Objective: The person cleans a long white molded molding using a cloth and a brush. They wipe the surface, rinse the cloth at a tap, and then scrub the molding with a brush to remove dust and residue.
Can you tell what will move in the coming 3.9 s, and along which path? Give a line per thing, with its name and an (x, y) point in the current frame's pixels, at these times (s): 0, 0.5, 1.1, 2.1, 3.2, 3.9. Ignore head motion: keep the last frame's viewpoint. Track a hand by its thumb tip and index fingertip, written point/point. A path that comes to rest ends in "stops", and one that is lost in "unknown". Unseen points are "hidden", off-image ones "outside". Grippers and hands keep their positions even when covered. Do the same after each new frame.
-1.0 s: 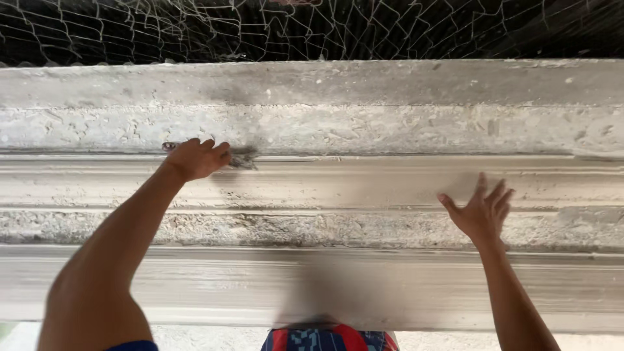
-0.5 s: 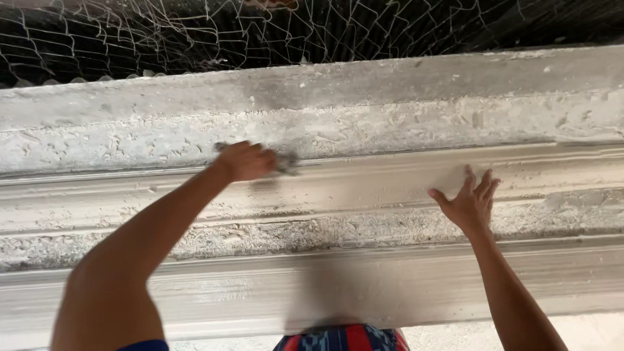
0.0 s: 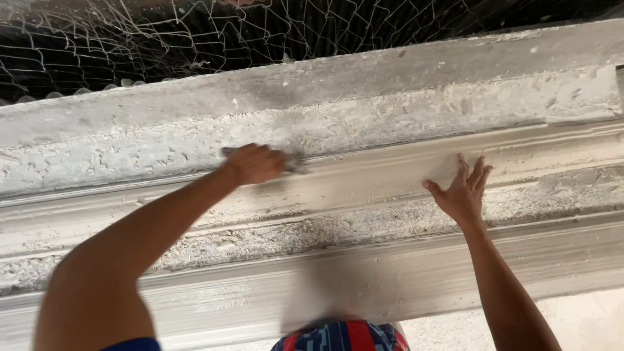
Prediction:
small metal scraper: (267, 161) (295, 154) (333, 150) (332, 161) (354, 151) (427, 142)
left hand: (290, 177)/(287, 160) (313, 176)/(302, 158) (353, 165)/(344, 153) (339, 166)/(355, 156) (371, 165)/(377, 149) (439, 152)/(429, 134)
right hand: (423, 184)/(463, 156) (422, 185)/(464, 156) (413, 186)/(457, 159) (512, 174)/(565, 148) (505, 173)/(560, 148) (488, 174)/(537, 150)

